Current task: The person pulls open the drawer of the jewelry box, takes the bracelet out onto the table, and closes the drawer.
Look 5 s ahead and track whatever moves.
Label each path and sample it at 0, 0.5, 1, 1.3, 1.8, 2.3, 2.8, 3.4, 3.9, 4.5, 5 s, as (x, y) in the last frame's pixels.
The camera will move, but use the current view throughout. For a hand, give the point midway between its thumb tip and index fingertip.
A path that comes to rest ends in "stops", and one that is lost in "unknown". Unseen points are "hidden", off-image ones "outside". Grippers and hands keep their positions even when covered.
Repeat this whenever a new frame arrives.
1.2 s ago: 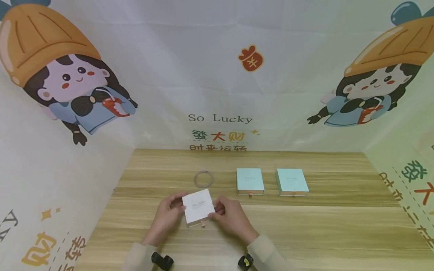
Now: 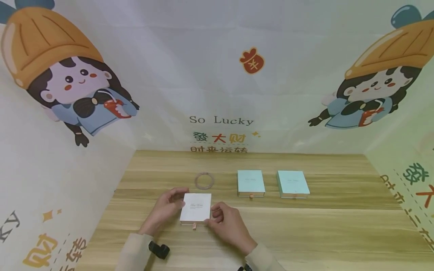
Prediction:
light blue jewelry box: (251, 182) (251, 182) (251, 182) (251, 182) (251, 182) (252, 182) (251, 182) (247, 184) (246, 186) (244, 191) (242, 197)
left hand: (184, 191) (194, 176) (213, 167) (225, 165) (234, 168) (236, 170) (235, 171) (231, 177) (229, 182) (229, 190) (228, 196)
right hand: (204, 210) (212, 199) (231, 186) (243, 180) (250, 181) (251, 182) (251, 182) (251, 182) (251, 181) (248, 182) (245, 185)

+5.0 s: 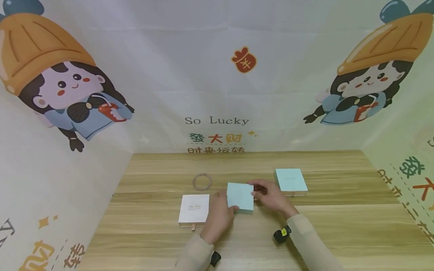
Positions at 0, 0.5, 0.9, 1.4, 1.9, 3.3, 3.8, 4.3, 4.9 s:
left hand: (226, 196) (226, 201) (226, 203) (223, 205) (228, 197) (240, 197) stops
right hand: (243, 184) (241, 187) (240, 188) (240, 186) (245, 183) (246, 197) stops

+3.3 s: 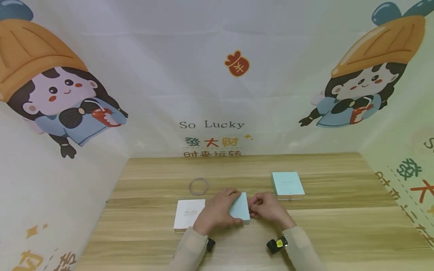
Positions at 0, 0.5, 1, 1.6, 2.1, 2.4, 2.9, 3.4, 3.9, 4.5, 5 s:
right hand: (243, 202) (243, 201) (243, 202) (243, 202) (244, 203) (244, 203) (247, 204) (250, 204) (253, 205) (255, 206) (257, 206)

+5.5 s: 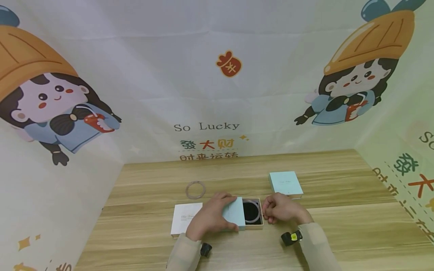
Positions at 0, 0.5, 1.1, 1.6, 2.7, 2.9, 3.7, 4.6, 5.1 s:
gray bangle bracelet: (251, 212) (252, 211) (256, 211) (256, 211) (254, 211) (254, 211) (252, 211) (251, 208) (249, 191)
right hand: (257, 208) (258, 208) (264, 207) (261, 205) (243, 205) (242, 206) (238, 207) (238, 205) (235, 190)

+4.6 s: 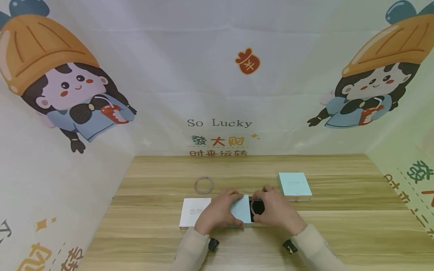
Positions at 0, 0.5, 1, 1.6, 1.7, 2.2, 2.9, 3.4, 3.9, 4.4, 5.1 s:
gray bangle bracelet: (260, 206) (258, 189) (246, 182) (239, 182) stops
right hand: (247, 203) (244, 188) (235, 176) (228, 179) (227, 180) (226, 180) (230, 172) (236, 169) (251, 167) (265, 180) (267, 203)

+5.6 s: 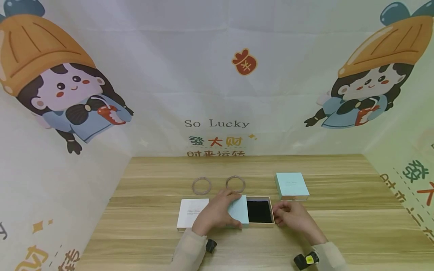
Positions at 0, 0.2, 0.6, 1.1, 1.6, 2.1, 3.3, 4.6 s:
left hand: (235, 205) (235, 205) (235, 205) (235, 205) (235, 205) (235, 204) (235, 205) (221, 202)
right hand: (265, 206) (265, 206) (264, 206) (262, 206) (260, 206) (256, 207) (241, 207) (235, 195)

